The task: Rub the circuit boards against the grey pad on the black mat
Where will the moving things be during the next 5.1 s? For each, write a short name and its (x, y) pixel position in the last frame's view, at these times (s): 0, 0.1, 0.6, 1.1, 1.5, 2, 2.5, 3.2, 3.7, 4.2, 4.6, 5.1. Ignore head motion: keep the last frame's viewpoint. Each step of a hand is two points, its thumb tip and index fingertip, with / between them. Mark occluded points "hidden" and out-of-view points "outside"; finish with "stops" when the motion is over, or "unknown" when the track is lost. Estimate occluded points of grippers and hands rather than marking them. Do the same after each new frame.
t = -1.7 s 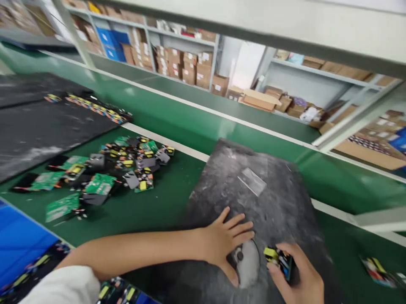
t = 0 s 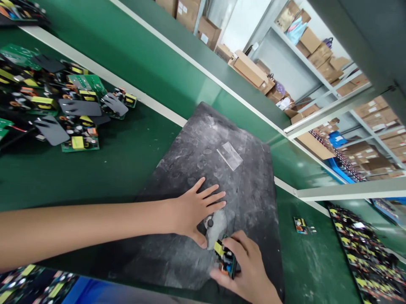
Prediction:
small circuit board with yellow transformer: (225, 258) (224, 259) (225, 238) (219, 259) (230, 229) (217, 262) (229, 229) (218, 261) (232, 223) (217, 262) (226, 238) (224, 244)
right hand: (214, 269)/(222, 248) (213, 265)/(220, 247) (211, 247)/(220, 234) (212, 247)/(220, 233) (215, 242)/(224, 231) (210, 250)/(218, 237) (217, 242)/(225, 230) (211, 252)/(220, 238) (218, 240)/(226, 229) (211, 249)/(220, 236) (215, 243)/(223, 229) (215, 246)/(223, 231)

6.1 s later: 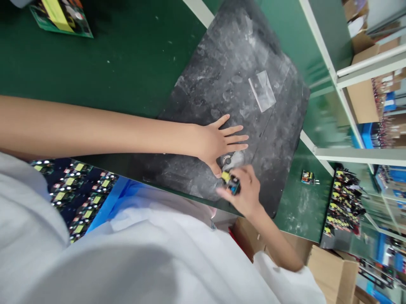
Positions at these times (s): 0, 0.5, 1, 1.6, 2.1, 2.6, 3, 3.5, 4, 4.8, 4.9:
small circuit board with yellow transformer: (231, 182) (247, 155) (230, 185) (233, 174) (240, 169) (234, 178) (228, 185) (242, 162) (234, 174) (231, 185) (246, 160)
right hand: (225, 173)/(235, 164) (231, 164)/(242, 157) (223, 176)/(232, 167) (226, 172)/(235, 163) (227, 174)/(236, 166) (227, 174)/(235, 165) (223, 176)/(233, 167) (229, 170)/(238, 163) (224, 173)/(235, 164) (223, 178)/(234, 169) (229, 171)/(241, 163)

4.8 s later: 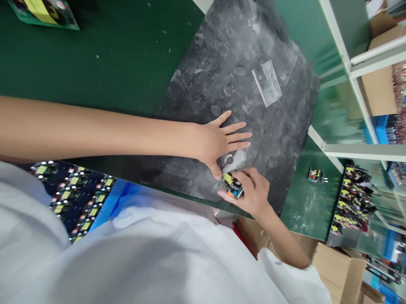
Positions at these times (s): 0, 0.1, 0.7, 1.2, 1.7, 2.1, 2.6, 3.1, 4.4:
small circuit board with yellow transformer: (233, 186) (250, 159) (230, 187) (249, 160) (244, 169) (237, 176) (230, 187) (243, 167) (232, 184)
right hand: (225, 178)/(237, 169) (231, 171)/(244, 162) (223, 179)/(235, 169) (231, 170)/(243, 161) (231, 172)/(241, 164) (228, 174)/(238, 165) (222, 180)/(232, 171) (226, 175)/(238, 166) (222, 178)/(235, 169)

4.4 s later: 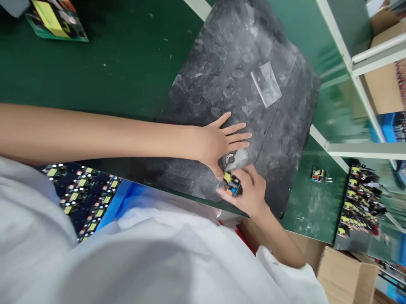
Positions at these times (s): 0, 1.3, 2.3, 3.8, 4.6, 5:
small circuit board with yellow transformer: (232, 184) (249, 163) (271, 168) (283, 187) (270, 165) (261, 160)
left hand: (221, 176)/(247, 144) (226, 177)/(249, 147) (256, 179)/(297, 156) (304, 195)/(270, 186) (284, 186)/(265, 174) (280, 160)/(259, 175)
right hand: (223, 178)/(235, 169) (236, 170)/(247, 159) (288, 151)/(248, 144) (287, 237)/(287, 139) (288, 187)/(278, 144) (254, 168)/(256, 144)

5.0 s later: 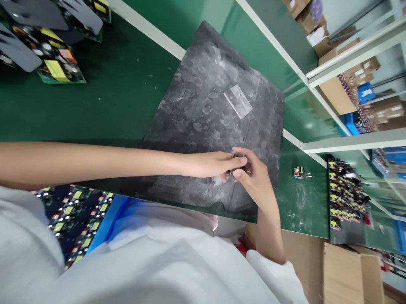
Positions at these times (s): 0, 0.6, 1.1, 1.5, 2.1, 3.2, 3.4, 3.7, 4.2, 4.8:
small circuit board with yellow transformer: (238, 165) (244, 163) (244, 165) (251, 168) (231, 178) (232, 170) (228, 178) (227, 180) (249, 172) (260, 172)
left hand: (251, 162)/(239, 177) (249, 161)/(242, 174) (246, 164)/(237, 173) (245, 156)/(240, 149) (216, 178)/(233, 153) (216, 183)/(233, 154) (215, 181)/(233, 155) (217, 176)/(234, 157) (218, 180)/(234, 155) (220, 183)/(235, 156)
right hand: (232, 171)/(234, 152) (234, 168)/(247, 148) (241, 164)/(237, 149) (247, 171)/(250, 159) (221, 180)/(231, 172) (224, 177)/(229, 169) (220, 179)/(225, 172) (220, 180)/(225, 171) (259, 169)/(249, 164) (273, 161)/(245, 162)

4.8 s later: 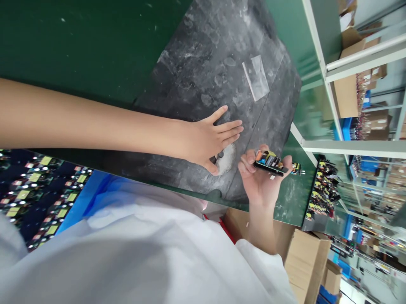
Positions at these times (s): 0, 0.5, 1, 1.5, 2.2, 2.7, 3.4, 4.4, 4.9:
small circuit board with yellow transformer: (271, 164) (237, 170) (231, 165) (230, 165) (229, 166) (229, 168) (247, 157) (274, 208) (287, 241)
left hand: (219, 169)/(240, 142) (216, 170)/(239, 141) (215, 173)/(238, 141) (216, 174)/(239, 146) (232, 168)/(242, 151) (227, 168)/(240, 157) (243, 182)/(249, 161) (250, 203)/(274, 185) (258, 248)/(259, 225)
right hand: (288, 154)/(255, 151) (225, 174)/(240, 165) (220, 171)/(232, 161) (219, 170)/(230, 160) (216, 173)/(230, 158) (217, 172)/(232, 158) (309, 199)/(293, 167) (264, 225)/(358, 238) (272, 299)/(285, 246)

